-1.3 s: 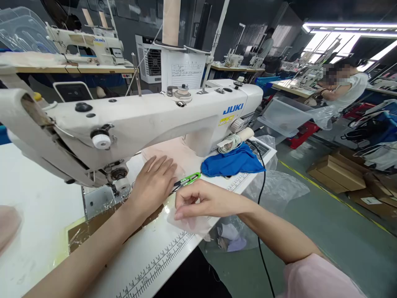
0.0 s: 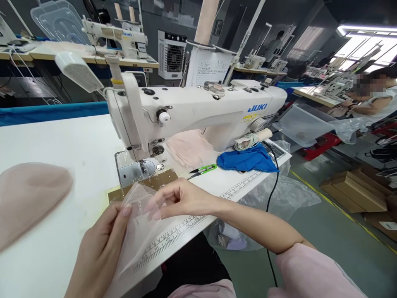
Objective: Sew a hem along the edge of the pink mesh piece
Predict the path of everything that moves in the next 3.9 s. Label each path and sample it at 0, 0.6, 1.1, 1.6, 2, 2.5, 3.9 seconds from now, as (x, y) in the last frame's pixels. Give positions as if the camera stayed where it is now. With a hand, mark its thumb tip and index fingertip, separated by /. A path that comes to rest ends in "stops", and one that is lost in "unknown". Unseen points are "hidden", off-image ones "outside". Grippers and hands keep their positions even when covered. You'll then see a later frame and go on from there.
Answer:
sheer pink mesh piece: (138, 232) (147, 245) (152, 241) (155, 221) (142, 219) stops
left hand: (131, 209)/(128, 222) (144, 224)/(140, 221) (147, 206)/(140, 205) (143, 190)/(138, 194) (139, 192)/(143, 196) stops
right hand: (152, 224)/(145, 215) (132, 226)/(156, 226) (141, 211)/(149, 216) (149, 190)/(148, 191) (144, 189)/(145, 190) (145, 192)/(143, 190) (149, 194)/(143, 192)

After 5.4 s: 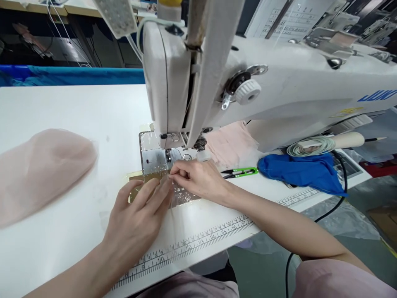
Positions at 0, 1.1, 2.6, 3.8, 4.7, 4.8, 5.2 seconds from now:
sheer pink mesh piece: (176, 211) (180, 202) (180, 192) (177, 188) (175, 169) (176, 171) (173, 183)
left hand: (163, 194)/(174, 188) (171, 189)/(177, 176) (173, 184)/(176, 167) (169, 198)/(169, 181) (176, 173)/(160, 186) (180, 173)/(160, 189) (172, 197)/(173, 195)
right hand: (176, 174)/(175, 180) (184, 177)/(177, 169) (183, 172)/(182, 167) (189, 199)/(192, 191) (191, 163)/(183, 163) (191, 165)/(185, 167) (191, 185)/(191, 194)

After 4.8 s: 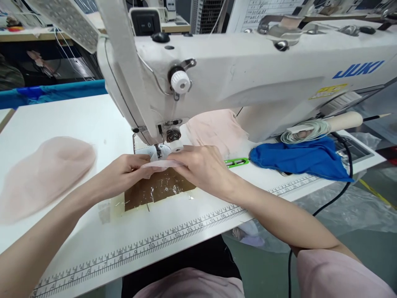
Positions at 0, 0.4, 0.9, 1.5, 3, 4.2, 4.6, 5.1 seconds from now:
sheer pink mesh piece: (159, 164) (160, 176) (159, 171) (159, 166) (160, 164) (157, 159) (157, 158) (155, 155)
left hand: (161, 165)/(147, 182) (157, 188)/(161, 188) (154, 191)/(165, 179) (151, 177)/(163, 165) (156, 180)/(164, 174) (151, 170)/(162, 164) (151, 169)/(160, 161) (151, 168)/(159, 159)
right hand: (172, 158)/(170, 161) (177, 177)/(179, 185) (175, 180)/(173, 183) (171, 166)/(173, 172) (173, 168)/(172, 175) (171, 161)/(169, 167) (172, 160)/(169, 164) (171, 157)/(171, 163)

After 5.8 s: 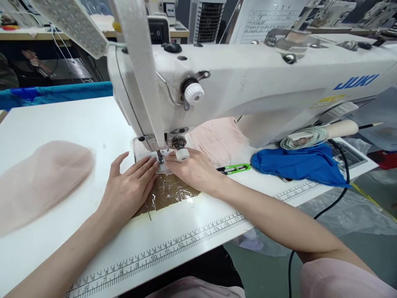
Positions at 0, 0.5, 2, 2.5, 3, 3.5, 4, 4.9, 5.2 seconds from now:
sheer pink mesh piece: (158, 161) (153, 167) (164, 182) (164, 182) (163, 182) (163, 181) (162, 179) (162, 174) (161, 171)
left hand: (154, 174)/(161, 164) (151, 179)/(150, 170) (162, 186)/(166, 167) (161, 186)/(165, 167) (164, 207)/(168, 176) (155, 190)/(163, 175) (154, 189)/(163, 175) (154, 188)/(165, 174) (152, 185)/(167, 172)
right hand: (174, 163)/(173, 169) (178, 164)/(170, 168) (173, 170)/(170, 164) (172, 170)/(169, 163) (172, 175)/(172, 175) (174, 180)/(175, 187) (173, 181)/(176, 189) (176, 174)/(172, 179) (175, 173)/(170, 177)

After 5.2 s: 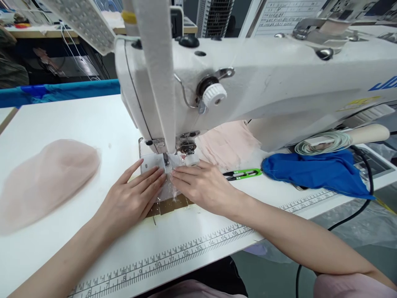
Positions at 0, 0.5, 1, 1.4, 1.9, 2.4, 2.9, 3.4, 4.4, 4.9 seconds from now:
sheer pink mesh piece: (167, 174) (168, 169) (164, 164) (163, 163) (161, 161) (158, 159) (136, 194) (155, 213) (172, 245) (170, 240)
left hand: (158, 189)/(173, 176) (158, 194)/(175, 179) (158, 185)/(171, 172) (161, 191)/(170, 176) (162, 188)/(165, 172) (164, 183)/(163, 161) (173, 225)/(174, 212) (149, 187)/(136, 192) (165, 200)/(155, 195) (163, 199)/(169, 199)
right hand: (182, 177)/(176, 180) (181, 176)/(173, 175) (181, 172)/(173, 171) (184, 173)/(173, 173) (182, 171)/(174, 171) (187, 168)/(176, 166) (171, 195)/(154, 196) (183, 176)/(167, 178) (161, 199)/(169, 199) (169, 194)/(167, 199)

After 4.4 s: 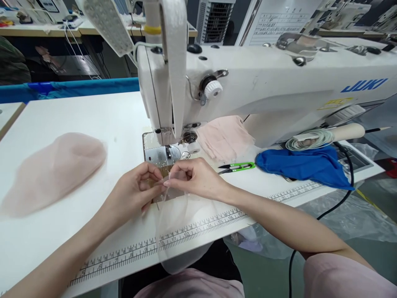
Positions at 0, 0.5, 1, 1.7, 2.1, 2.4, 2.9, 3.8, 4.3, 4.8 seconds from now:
sheer pink mesh piece: (175, 222) (174, 218) (170, 211) (170, 211) (171, 210) (174, 216) (186, 220) (185, 192) (182, 188) (182, 186)
left hand: (169, 184)/(160, 181) (167, 184)/(172, 185) (162, 181)/(167, 180) (162, 183)/(167, 182) (161, 184)/(163, 179) (161, 184)/(168, 175) (175, 194)/(174, 200) (168, 180)/(176, 174) (168, 180)/(174, 169) (170, 178)/(173, 166)
right hand: (165, 183)/(172, 184) (173, 180)/(171, 184) (173, 180)/(168, 177) (177, 182)/(170, 179) (174, 178)/(169, 179) (175, 179)/(174, 184) (184, 189)/(183, 196) (183, 161)/(186, 164) (179, 167)/(175, 160) (180, 165)/(177, 161)

